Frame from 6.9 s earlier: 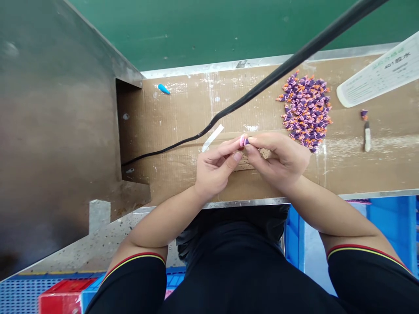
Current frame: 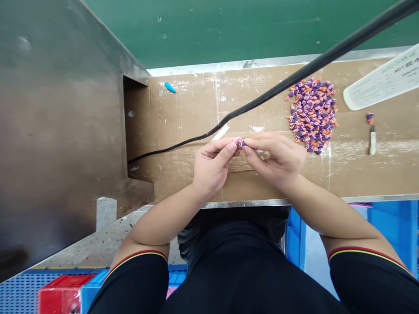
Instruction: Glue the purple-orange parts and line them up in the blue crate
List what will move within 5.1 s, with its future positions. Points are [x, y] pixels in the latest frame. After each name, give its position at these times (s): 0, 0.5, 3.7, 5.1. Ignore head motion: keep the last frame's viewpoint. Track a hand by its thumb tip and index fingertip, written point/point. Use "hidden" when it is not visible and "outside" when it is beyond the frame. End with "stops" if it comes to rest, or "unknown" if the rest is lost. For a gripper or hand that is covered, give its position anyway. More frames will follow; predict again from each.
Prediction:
small purple-orange part: [243, 144] [243, 143] [340, 210] hidden
right hand: [244, 145]/[240, 145] [244, 145]/[240, 148] [335, 203]/[337, 208] unknown

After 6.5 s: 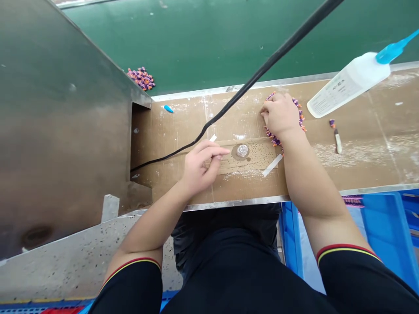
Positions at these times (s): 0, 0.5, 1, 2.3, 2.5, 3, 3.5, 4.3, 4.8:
small purple-orange part: hidden [244, 144] [242, 147] [235, 143] [226, 148] [220, 152] [220, 152] [223, 153] [250, 173]
left hand: [218, 155]/[229, 156] [217, 150]/[224, 148] [222, 154]/[227, 151] [223, 148]/[221, 149] [217, 147]/[219, 150] [214, 151]/[215, 151] [218, 156]/[217, 152] [219, 159]/[220, 152] [221, 158]/[223, 153]
right hand: [256, 109]/[260, 115] [245, 141]/[243, 144] [244, 146]/[242, 149] [236, 148]/[235, 147] [226, 152]/[225, 153] [221, 155]/[220, 155] [222, 156]/[219, 157] [222, 158]/[219, 157] [258, 182]/[255, 187]

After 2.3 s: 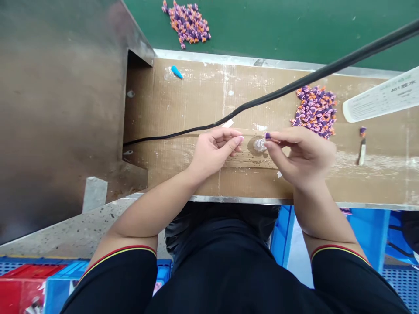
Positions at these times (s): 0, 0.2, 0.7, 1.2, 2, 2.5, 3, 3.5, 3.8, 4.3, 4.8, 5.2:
small purple-orange part: [268, 136] [255, 141] [248, 144] [248, 144] [252, 146] [273, 173] [285, 191] [335, 218] [328, 215] [326, 214] hidden hidden
small pink part: [242, 139] [243, 137] [244, 141] [245, 141] [249, 143] hidden hidden hidden hidden hidden hidden hidden
left hand: [250, 139]/[242, 139] [249, 137]/[243, 140] [247, 144]/[243, 142] [245, 149]/[248, 145] [248, 154]/[249, 145] [250, 153]/[250, 145] unknown
right hand: [267, 142]/[266, 141] [255, 145]/[253, 146] [247, 148]/[249, 149] [248, 149]/[247, 150] [249, 152]/[246, 151] [274, 183]/[268, 186] [289, 192]/[285, 191] [333, 214]/[330, 214] [322, 208]/[325, 211] [324, 212]/[321, 211] [371, 214]/[359, 213] [286, 63]/[313, 28]

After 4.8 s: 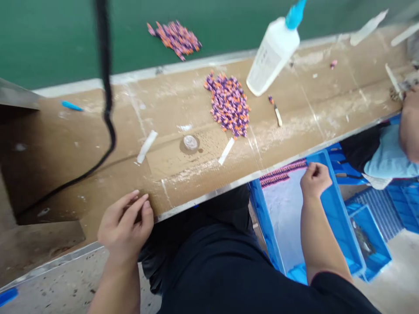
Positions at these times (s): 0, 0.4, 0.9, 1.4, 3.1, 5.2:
bunch of purple-orange parts: [177, 38] [177, 38] [176, 29] [195, 44] [224, 82] hidden
left hand: [146, 197]/[145, 196] [133, 201]/[134, 199] [114, 207]/[124, 200] [118, 207]/[124, 201] [127, 213]/[130, 211] unknown
right hand: [309, 161]/[305, 165] [177, 67]/[184, 33] [157, 32]/[174, 27] [184, 44]/[186, 48] [175, 80]/[180, 82] [190, 140]/[190, 145]

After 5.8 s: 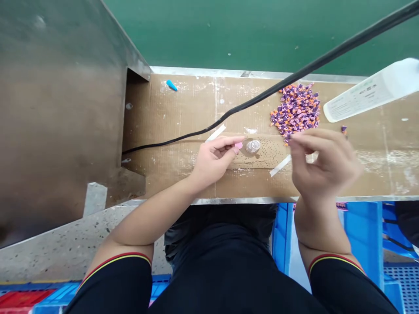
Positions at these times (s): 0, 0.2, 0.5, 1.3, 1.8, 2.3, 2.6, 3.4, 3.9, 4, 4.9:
small purple-orange part: [289, 138] [271, 137] [251, 146] [243, 148] [244, 147] [242, 146] [241, 147] [243, 147] [245, 146] [246, 146] [243, 150]
left hand: [244, 148]/[247, 139] [241, 146]/[240, 145] [241, 147]/[241, 144] [245, 150]/[243, 148] [241, 144]/[237, 142] [241, 146]/[237, 144] [242, 147]/[237, 144] [243, 152]/[243, 147] [239, 156]/[248, 148] [239, 157]/[250, 147] [245, 151]/[242, 147]
right hand: [286, 142]/[280, 138] [277, 142]/[273, 135] [254, 151]/[249, 147] [246, 152]/[242, 150] [245, 150]/[242, 146] [244, 149]/[241, 147] [243, 149]/[239, 148] [243, 150]/[242, 151] [245, 149]/[243, 150] [246, 149]/[244, 149] [243, 151]/[241, 151]

